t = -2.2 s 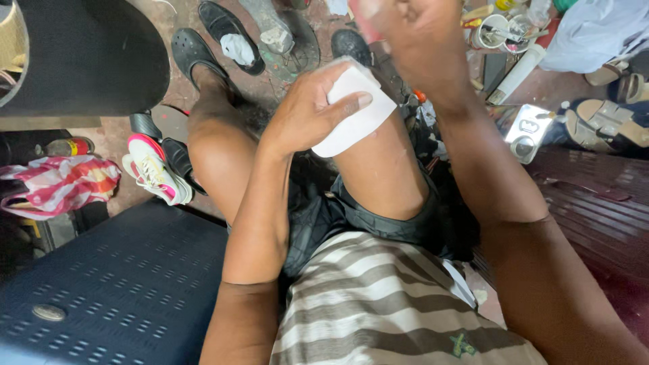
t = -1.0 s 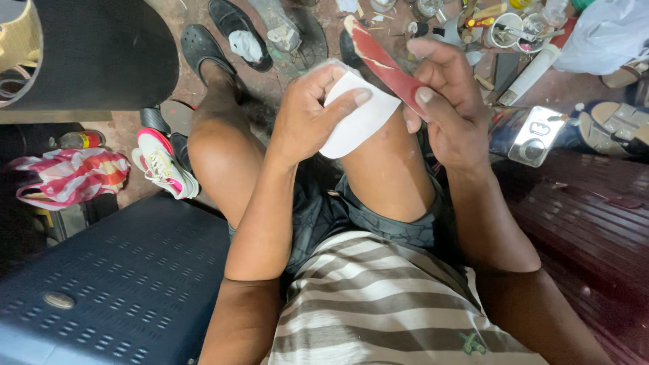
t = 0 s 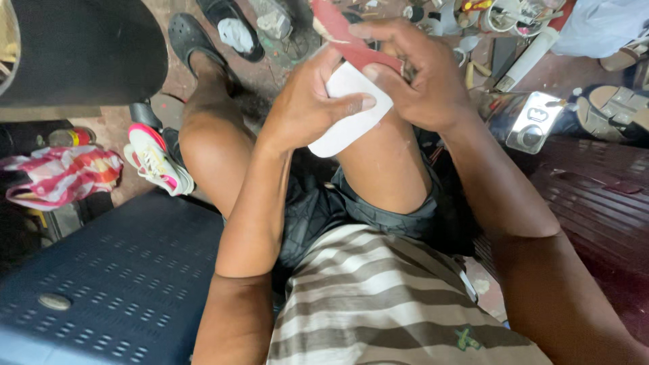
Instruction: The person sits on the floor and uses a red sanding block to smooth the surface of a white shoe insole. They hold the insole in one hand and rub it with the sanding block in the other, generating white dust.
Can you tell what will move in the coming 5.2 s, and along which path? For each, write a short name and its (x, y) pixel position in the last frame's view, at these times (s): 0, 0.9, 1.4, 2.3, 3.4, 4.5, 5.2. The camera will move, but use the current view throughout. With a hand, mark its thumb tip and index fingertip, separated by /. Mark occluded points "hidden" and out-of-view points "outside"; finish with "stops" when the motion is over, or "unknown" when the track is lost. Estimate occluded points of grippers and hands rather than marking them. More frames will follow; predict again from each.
white shoe insole piece: (351, 112) (348, 111) (351, 111) (342, 106) (333, 103) (338, 109) (341, 113)
red sanding block: (350, 39) (362, 51) (345, 28) (398, 50) (365, 57) (357, 25) (365, 15)
left hand: (369, 103)/(365, 54) (373, 99)/(368, 24) (370, 101)/(365, 49) (359, 98)/(356, 33) (359, 101)/(345, 19) (357, 107)/(354, 35) (363, 107)/(360, 39)
right hand: (379, 76)/(369, 39) (377, 80)/(372, 44) (371, 56)/(357, 28) (408, 85)/(414, 31) (382, 83)/(377, 44) (367, 36)/(355, 13) (379, 6)/(368, 10)

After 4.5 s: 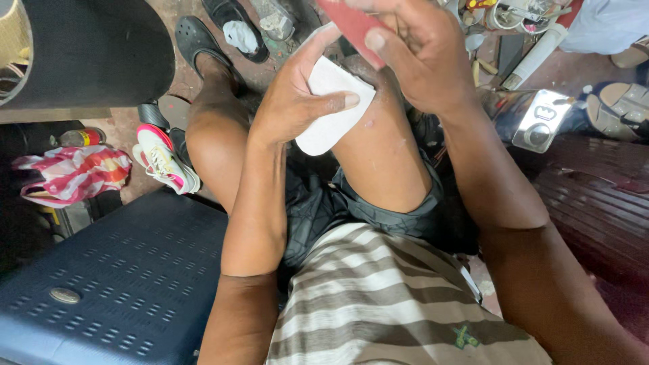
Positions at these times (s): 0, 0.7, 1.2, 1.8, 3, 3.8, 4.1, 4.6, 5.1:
white shoe insole piece: (335, 106) (337, 110) (314, 92) (303, 103) (361, 103) (355, 106) (350, 104) (349, 97) (349, 96)
red sanding block: (350, 20) (358, 11) (469, 36) (374, 33) (456, 42) (373, 45) (365, 36) (379, 35) (363, 31)
left hand: (354, 103)/(349, 31) (359, 103)/(354, 35) (334, 94)/(321, 86) (309, 76)/(300, 59) (381, 99)/(376, 84) (377, 101)/(381, 72) (375, 95)/(376, 70) (369, 90)/(377, 61) (367, 87)/(370, 36)
right hand: (361, 32)/(348, 9) (372, 1)/(361, 5) (439, 63)/(417, 67) (348, 90)/(345, 82) (455, 86)/(434, 84) (385, 69)/(385, 52) (381, 71)/(382, 48) (391, 64)/(388, 43) (385, 65)/(384, 44)

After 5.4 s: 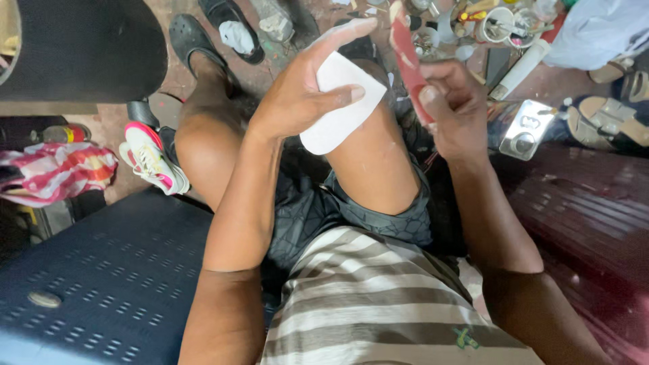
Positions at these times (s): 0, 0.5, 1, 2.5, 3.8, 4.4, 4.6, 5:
white shoe insole piece: (343, 103) (346, 109) (346, 104) (342, 103) (353, 105) stops
red sanding block: (410, 63) (365, 55) (378, 58) (358, 25) (377, 43) (370, 54) (362, 12) (380, 25)
left hand: (359, 98)/(365, 27) (369, 93)/(364, 17) (366, 95)/(363, 24) (361, 94)/(356, 28) (358, 96)/(353, 34) (363, 90)/(359, 32) (367, 88)/(369, 70) (362, 82)/(367, 70)
right hand: (418, 91)/(414, 74) (384, 78)/(378, 58) (388, 79)/(381, 62) (368, 43)/(362, 25) (397, 79)/(393, 60) (378, 75)/(380, 61) (382, 40)/(388, 31) (393, 49)/(398, 57)

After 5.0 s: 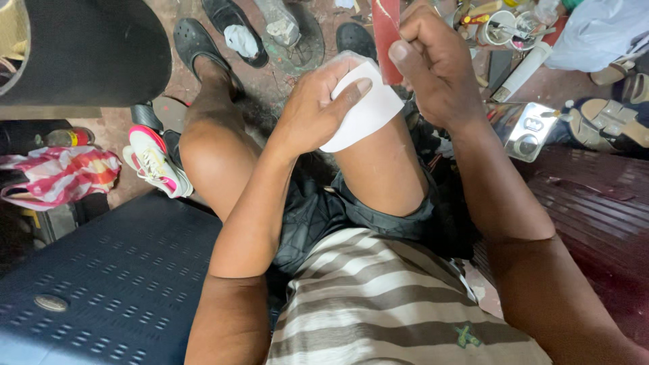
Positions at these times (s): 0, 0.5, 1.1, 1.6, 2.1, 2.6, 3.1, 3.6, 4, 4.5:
red sanding block: (387, 30) (375, 55) (363, 32) (366, 35) (374, 44) (360, 26) (358, 25) (384, 15) (374, 42) (379, 56)
left hand: (368, 86)/(374, 74) (366, 86)/(372, 66) (366, 89)/(370, 72) (364, 81)/(370, 60) (362, 78)/(370, 61) (362, 83)/(370, 66) (365, 78)/(374, 58) (368, 81)/(371, 70) (366, 78)/(376, 60) (362, 80)/(372, 67)
right hand: (400, 53)/(405, 62) (382, 72)/(387, 62) (376, 48)/(380, 45) (383, 66)/(381, 51) (380, 66)/(384, 57) (377, 42)/(378, 37) (379, 54)/(381, 43) (395, 5)/(394, 10) (384, 68)/(390, 60) (388, 79)/(393, 72)

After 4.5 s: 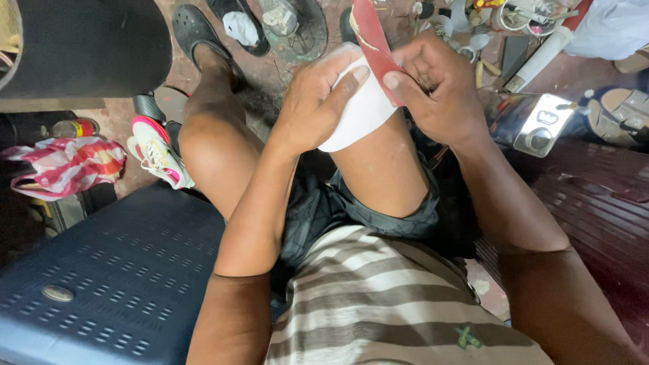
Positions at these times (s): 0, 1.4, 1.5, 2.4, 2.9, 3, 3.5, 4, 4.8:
white shoe insole piece: (359, 107) (363, 111) (362, 106) (342, 70) (336, 69) (335, 69) (322, 76) (344, 113) (350, 125)
red sanding block: (376, 49) (351, 18) outside (406, 5) (387, 13) (383, 11) (375, 13) (390, 32) (360, 72)
left hand: (358, 76)/(368, 61) (361, 83)/(367, 69) (357, 83)/(363, 73) (321, 87)/(319, 73) (329, 94)/(321, 81) (326, 92)/(322, 81) (321, 78)/(315, 64) (354, 97)/(351, 97) (374, 117)/(371, 97)
right hand: (386, 73)/(391, 65) (370, 24)/(375, 27) outside (422, 52)/(401, 47) (405, 55)/(389, 53) (402, 55)/(387, 56) (397, 54)/(381, 54) (418, 68)/(410, 70) (381, 92)/(381, 81)

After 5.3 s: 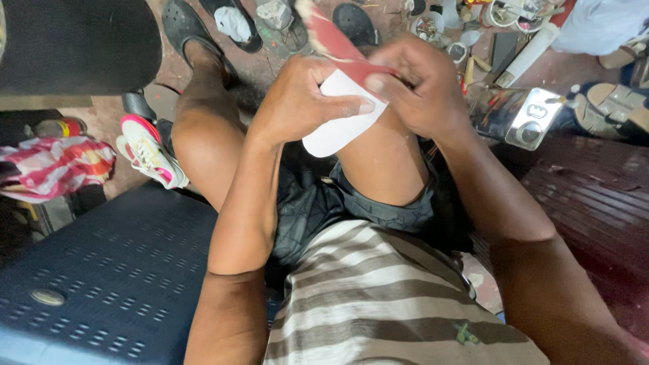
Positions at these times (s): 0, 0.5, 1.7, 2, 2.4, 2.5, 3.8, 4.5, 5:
red sanding block: (342, 49) (332, 41) (327, 37) (313, 16) (325, 38) (337, 45) (355, 52) (340, 55) (471, 54)
left hand: (367, 109)/(360, 93) (363, 105)/(360, 90) (370, 107)/(358, 93) (374, 110)/(358, 99) (374, 110)/(363, 97) (373, 109)/(364, 94) (371, 109)/(340, 76) (368, 113)/(342, 82) (344, 115)/(338, 98)
right hand: (368, 81)/(372, 68) (365, 77)/(367, 64) (359, 71)/(366, 55) (341, 43)/(350, 29) (359, 73)/(364, 60) (360, 78)/(366, 63) (380, 85)/(385, 78) (369, 83)/(377, 71) (468, 84)/(473, 79)

